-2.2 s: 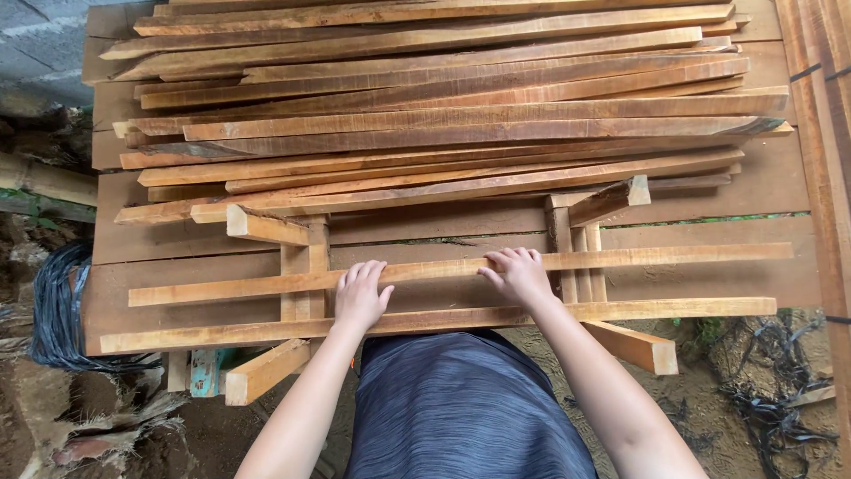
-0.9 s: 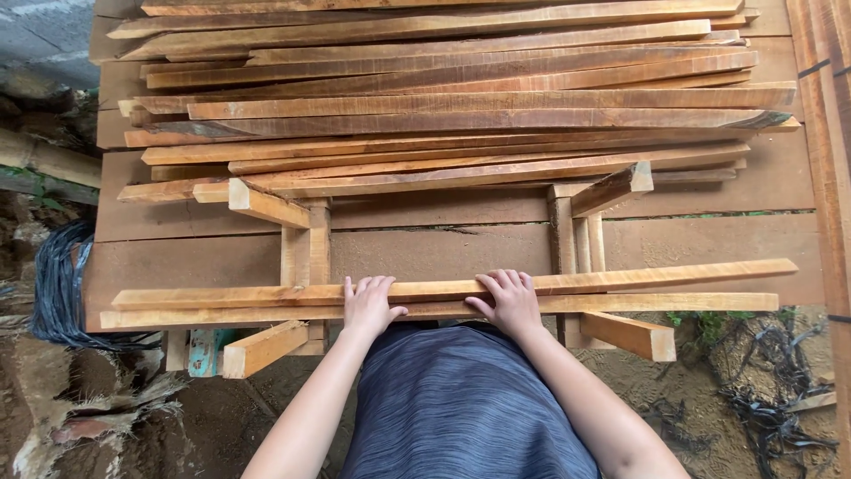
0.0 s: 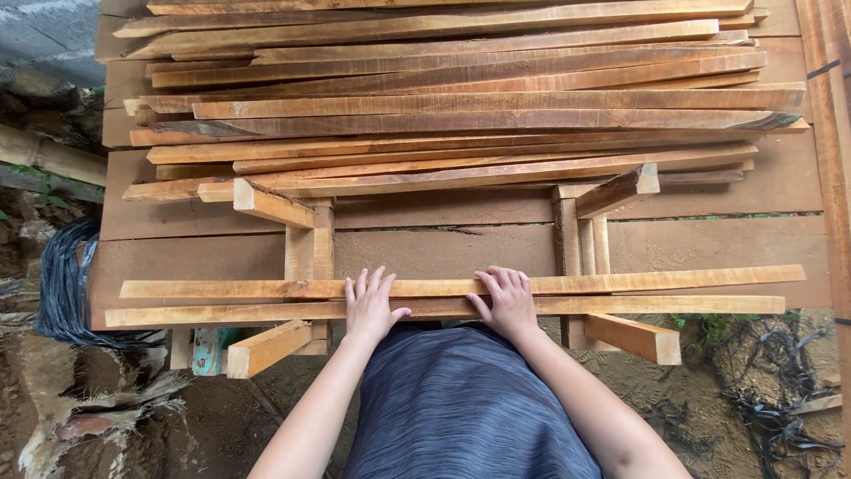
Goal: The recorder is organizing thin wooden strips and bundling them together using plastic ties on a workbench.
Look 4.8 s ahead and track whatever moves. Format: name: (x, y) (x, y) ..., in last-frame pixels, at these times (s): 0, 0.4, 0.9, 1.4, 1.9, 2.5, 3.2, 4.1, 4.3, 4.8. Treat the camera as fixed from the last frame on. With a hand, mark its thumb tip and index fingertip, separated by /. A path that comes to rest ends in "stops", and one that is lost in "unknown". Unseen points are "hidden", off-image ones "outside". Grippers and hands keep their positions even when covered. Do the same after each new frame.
pale wooden strip with a dark edge: (445, 306) (445, 306) (445, 306) (448, 284) (445, 253) (445, 253) (445, 255) (444, 281) stops
left hand: (406, 314)/(392, 278) (408, 316)/(393, 281) (383, 307)/(396, 274) (382, 295)/(399, 280) (401, 272)/(401, 262) (410, 318)/(403, 298) (409, 278)/(401, 252) (407, 303)/(394, 274) (411, 303)/(397, 274) (409, 306)/(391, 269)
right hand: (470, 296)/(477, 274) (464, 302)/(474, 282) (484, 306)/(459, 274) (479, 294)/(470, 281) (468, 277)/(468, 265) (474, 317)/(483, 295) (467, 266)/(477, 239) (473, 287)/(484, 276) (461, 288)/(483, 284) (464, 285)/(482, 274)

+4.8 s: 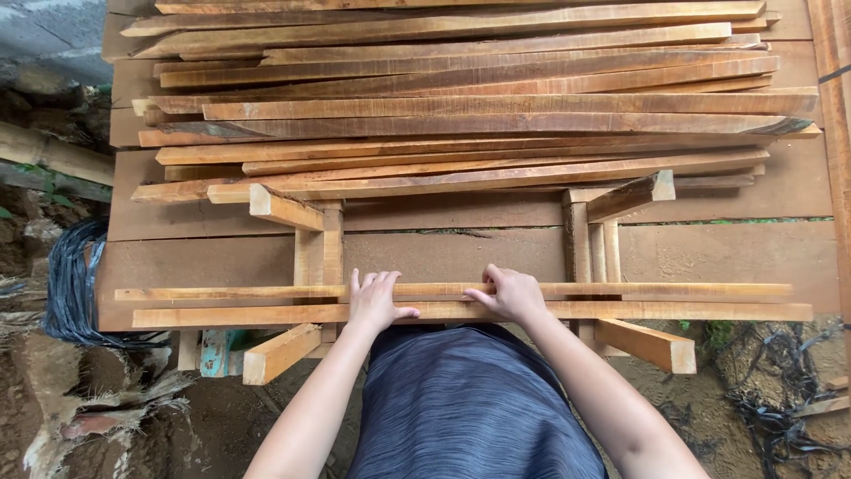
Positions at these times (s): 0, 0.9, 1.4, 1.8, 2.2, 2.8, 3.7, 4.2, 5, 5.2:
pale wooden strip with a dark edge: (453, 290) (455, 291) (469, 278) (465, 286) (462, 287) (455, 287) stops
light wooden strip with a blunt end: (487, 178) (487, 178) (487, 178) (487, 178) (487, 178) (487, 178) (476, 174) (467, 180) stops
left hand: (415, 313)/(398, 275) (414, 315)/(402, 284) (418, 312)/(391, 265) (410, 312)/(391, 277) (411, 311)/(390, 280) (408, 270)/(393, 276) (365, 187)/(362, 174) (389, 140)/(375, 110) (393, 144)/(382, 115) (386, 145)/(384, 125)
right hand: (472, 294)/(489, 283) (456, 308)/(483, 293) (465, 286)/(480, 273) (461, 310)/(476, 280) (460, 316)/(477, 282) (477, 249)/(486, 228) (511, 187)/(518, 168) (494, 128)/(515, 87) (506, 135)/(525, 104) (511, 141)/(526, 119)

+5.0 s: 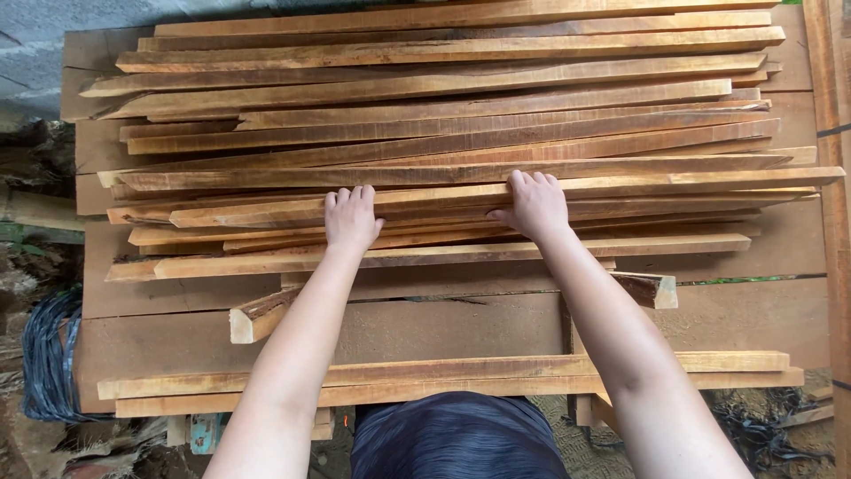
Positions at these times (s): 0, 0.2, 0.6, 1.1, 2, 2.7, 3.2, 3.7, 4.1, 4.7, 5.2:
orange wooden strip with a gray bark side: (503, 194) (506, 194) (480, 237) (444, 240) (452, 318) (456, 353) (457, 355) (458, 348) (455, 354) stops
left hand: (379, 224)/(366, 196) (371, 226)/(368, 206) (355, 253)/(363, 237) (369, 263)/(363, 230) (425, 335)/(421, 312) (421, 388)/(410, 352) (422, 399)/(427, 374) (423, 400)/(427, 375) (424, 399)/(429, 373) (424, 399)/(428, 373) (430, 401)/(422, 339)
right hand: (496, 219)/(514, 189) (500, 223)/(516, 200) (495, 252)/(498, 237) (475, 251)/(471, 232) (459, 338)/(472, 314) (466, 362)/(473, 347) (464, 376)/(483, 358) (466, 361)/(470, 340) (462, 364)/(471, 345) (451, 382)/(472, 352) (448, 383)/(471, 352)

